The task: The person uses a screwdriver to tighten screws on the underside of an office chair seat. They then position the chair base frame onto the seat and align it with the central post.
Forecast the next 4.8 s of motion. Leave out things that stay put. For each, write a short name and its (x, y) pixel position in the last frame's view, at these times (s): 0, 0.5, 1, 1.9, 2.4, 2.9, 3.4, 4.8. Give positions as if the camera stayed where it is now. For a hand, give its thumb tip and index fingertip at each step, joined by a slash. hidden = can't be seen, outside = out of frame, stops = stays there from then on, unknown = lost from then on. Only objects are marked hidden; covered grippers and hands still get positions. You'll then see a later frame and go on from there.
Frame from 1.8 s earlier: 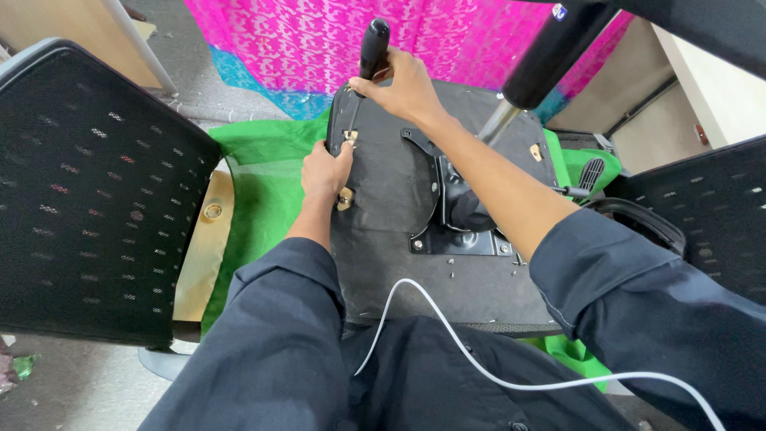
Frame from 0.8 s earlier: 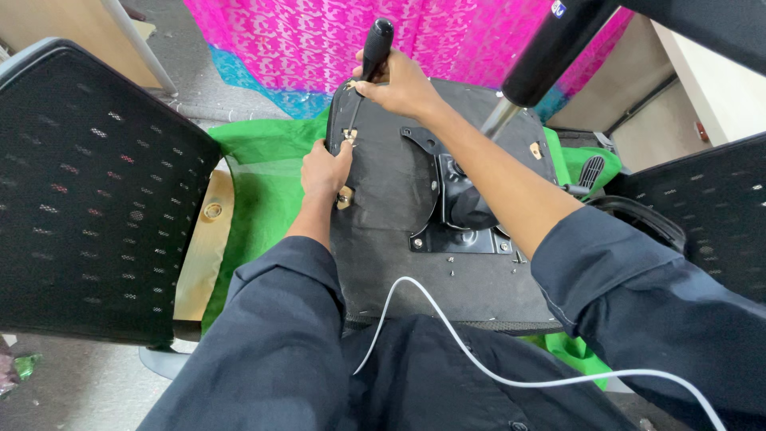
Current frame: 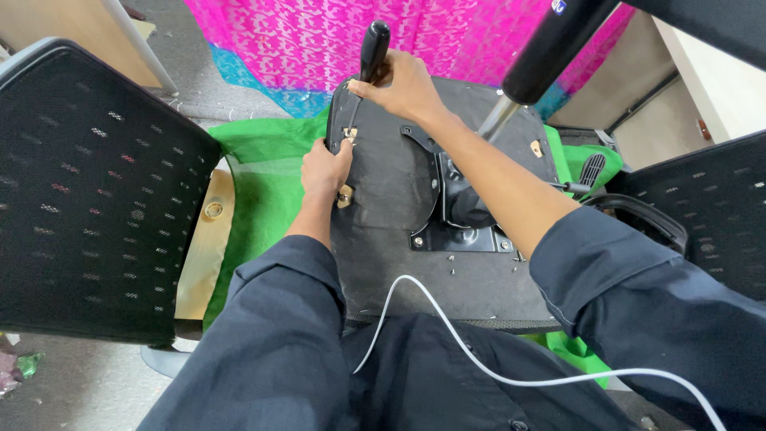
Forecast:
right hand: (357, 91)/(373, 79) (357, 88)/(367, 79) (355, 85)/(369, 69) (359, 90)/(375, 80) (361, 88)/(369, 68) (359, 91)/(376, 82) (352, 92)/(369, 84) (360, 93)/(358, 70)

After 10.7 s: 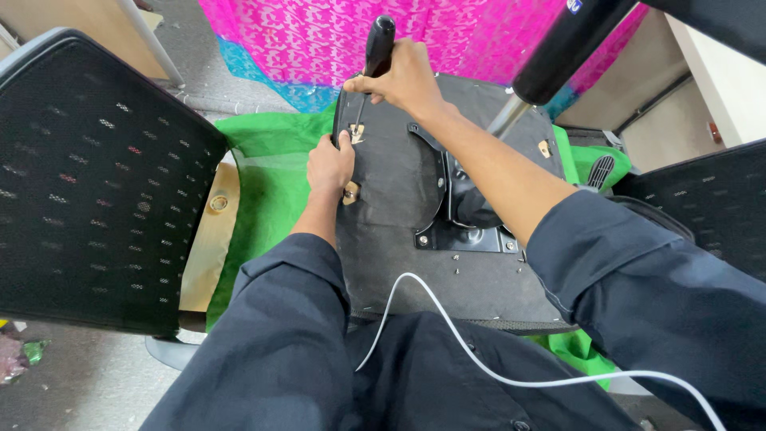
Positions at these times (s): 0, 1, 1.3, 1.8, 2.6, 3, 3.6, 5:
left hand: (344, 133)/(329, 136) (372, 92)/(361, 92) (360, 95)/(360, 95) (361, 99)/(365, 95) (369, 90)/(362, 76) (359, 86)/(359, 75) (363, 89)/(365, 86) (364, 89)/(352, 81)
right hand: (347, 87)/(373, 86) (344, 80)/(376, 85) (347, 80)/(356, 73) (347, 86)/(366, 84) (346, 91)/(372, 86) (352, 83)/(355, 74) (354, 77)/(367, 73) (347, 87)/(359, 73)

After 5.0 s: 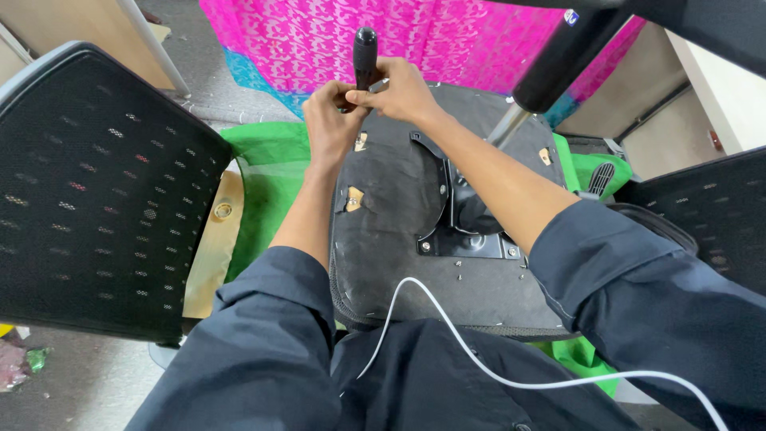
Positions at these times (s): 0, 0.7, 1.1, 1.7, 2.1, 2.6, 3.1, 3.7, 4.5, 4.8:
left hand: (365, 99)/(353, 92) (362, 97)/(360, 83) (362, 102)/(366, 79) (375, 105)/(361, 83) (369, 93)/(357, 89) (359, 97)/(359, 83) (361, 103)/(367, 83) (368, 99)/(348, 90) (354, 100)/(354, 90) (348, 106)/(357, 90)

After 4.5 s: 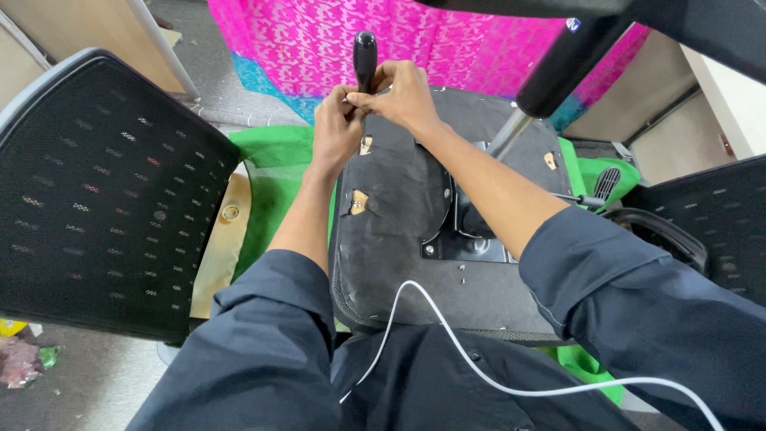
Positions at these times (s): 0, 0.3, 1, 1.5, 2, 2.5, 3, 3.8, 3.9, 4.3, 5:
black-handled screwdriver: (365, 79) (369, 81) (381, 80) (371, 83) (379, 86) (386, 83) (374, 80) (362, 77) (368, 75) (382, 77) (386, 77)
left hand: (358, 106)/(358, 96) (351, 111)/(360, 96) (379, 163)/(332, 146) (377, 164)/(337, 180) stops
right hand: (352, 97)/(368, 86) (351, 98)/(370, 93) (365, 101)/(369, 86) (360, 106)/(364, 96) (359, 107)/(377, 108) (362, 98)/(381, 99) (363, 105)/(364, 96) (351, 100)/(368, 96) (351, 100)/(370, 97) (357, 99)/(377, 96) (357, 90)/(370, 95)

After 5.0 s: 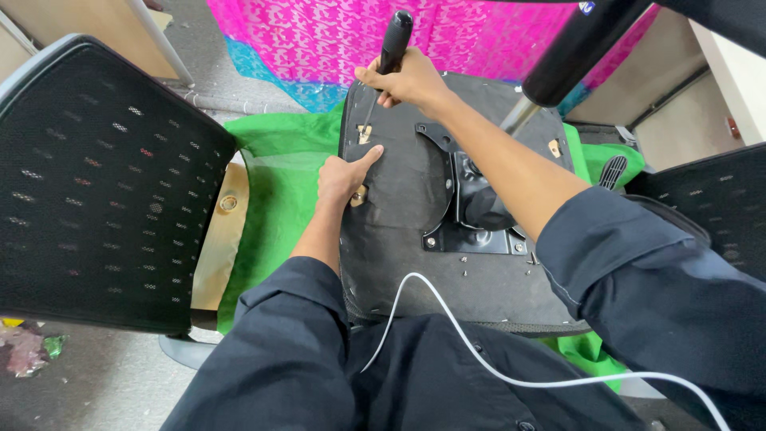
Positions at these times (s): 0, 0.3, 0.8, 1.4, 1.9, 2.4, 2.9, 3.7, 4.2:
black-handled screwdriver: (388, 62) (387, 64) (377, 60) (377, 67) (415, 90) (497, 144) (566, 221) (675, 358) (659, 363)
black plastic loop armrest: (666, 224) (666, 224) (666, 224) (666, 224) (666, 224) (666, 224) (666, 224) (666, 224) outside
left hand: (381, 151)/(342, 170) (381, 152)/(343, 172) (381, 152)/(342, 170) (380, 152)/(342, 170) (363, 150)/(329, 146) (346, 173)/(335, 157) (404, 204)/(396, 171) (568, 280)/(584, 279) (639, 343)/(638, 326)
right hand: (358, 76)/(371, 82) (370, 85)/(373, 80) (359, 87)/(373, 82) (350, 89)/(370, 87) (389, 101)/(402, 92) (482, 138)/(477, 129) (590, 199)/(566, 212) (664, 318)/(659, 331) (634, 324)/(649, 357)

